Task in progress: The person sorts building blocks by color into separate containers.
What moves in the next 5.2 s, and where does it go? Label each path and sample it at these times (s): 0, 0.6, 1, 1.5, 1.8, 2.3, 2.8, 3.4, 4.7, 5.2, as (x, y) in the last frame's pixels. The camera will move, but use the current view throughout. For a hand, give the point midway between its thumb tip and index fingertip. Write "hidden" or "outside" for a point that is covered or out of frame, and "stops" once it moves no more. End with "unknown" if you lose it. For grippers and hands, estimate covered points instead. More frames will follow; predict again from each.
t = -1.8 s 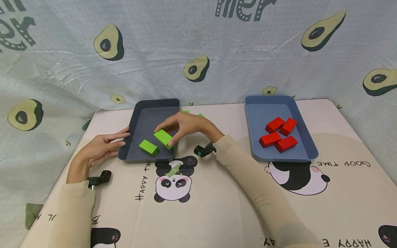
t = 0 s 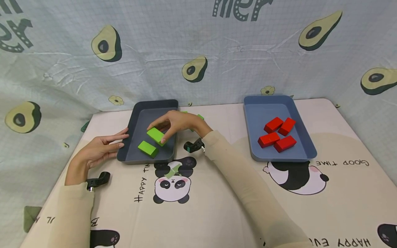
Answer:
green rectangular block: (200, 117) (200, 117) (200, 117) (200, 117) (200, 117) (200, 117) (200, 117) (200, 117) (193, 125) (198, 128)
right hand: (152, 137) (151, 134) (150, 132) (146, 130) (145, 130) (143, 131) (162, 121) (188, 117) (193, 122) (197, 123)

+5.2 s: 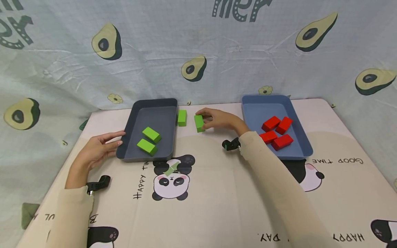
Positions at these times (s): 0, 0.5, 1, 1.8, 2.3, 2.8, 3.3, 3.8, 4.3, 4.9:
green rectangular block: (199, 123) (200, 123) (199, 122) (199, 122) (200, 120) (202, 118) (200, 113) (197, 113) (196, 117) (194, 119)
right hand: (196, 122) (197, 122) (196, 123) (196, 123) (197, 121) (198, 119) (197, 114) (195, 114) (193, 117) (191, 119)

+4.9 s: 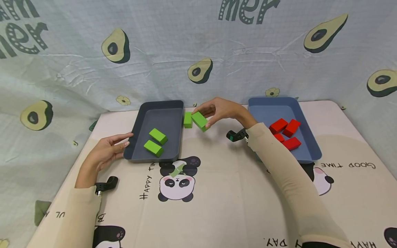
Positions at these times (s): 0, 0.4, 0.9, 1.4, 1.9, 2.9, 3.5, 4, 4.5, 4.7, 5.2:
green rectangular block: (200, 121) (199, 122) (198, 124) (196, 125) (195, 126) (192, 128) (191, 128) (188, 128) (187, 128) (186, 129) (183, 130)
right hand: (197, 121) (196, 122) (195, 123) (193, 124) (192, 125) (188, 128) (187, 128) (185, 128) (183, 128) (182, 128) (180, 129)

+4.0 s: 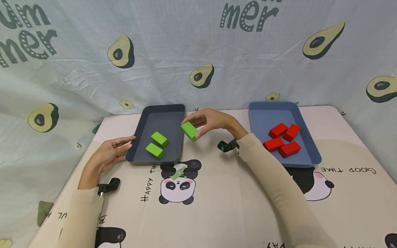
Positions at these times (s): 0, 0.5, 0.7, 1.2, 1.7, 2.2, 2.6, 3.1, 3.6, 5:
green rectangular block: (190, 131) (188, 131) (187, 131) (184, 133) (179, 135) (175, 139) (173, 140) (172, 141) (171, 144) (166, 148)
right hand: (186, 131) (184, 131) (184, 130) (181, 132) (176, 134) (171, 138) (169, 138) (168, 139) (166, 142) (162, 147)

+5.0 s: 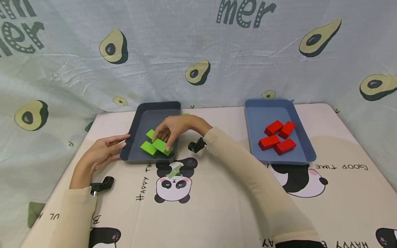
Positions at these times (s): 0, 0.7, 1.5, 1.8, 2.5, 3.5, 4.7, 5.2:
right hand: (157, 146) (159, 145) (169, 116) (179, 112) (183, 120) (184, 122) (184, 125) (185, 125)

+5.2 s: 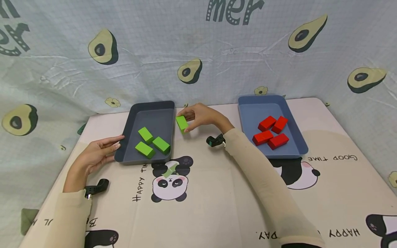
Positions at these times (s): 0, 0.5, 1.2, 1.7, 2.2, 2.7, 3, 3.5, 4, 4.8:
green rectangular block: (182, 124) (183, 125) (183, 125) (180, 126) (176, 125) (173, 126) (171, 128) (167, 129) (165, 130) (164, 130)
right hand: (179, 125) (180, 126) (180, 126) (177, 127) (173, 128) (170, 128) (168, 130) (164, 131) (162, 132) (160, 132)

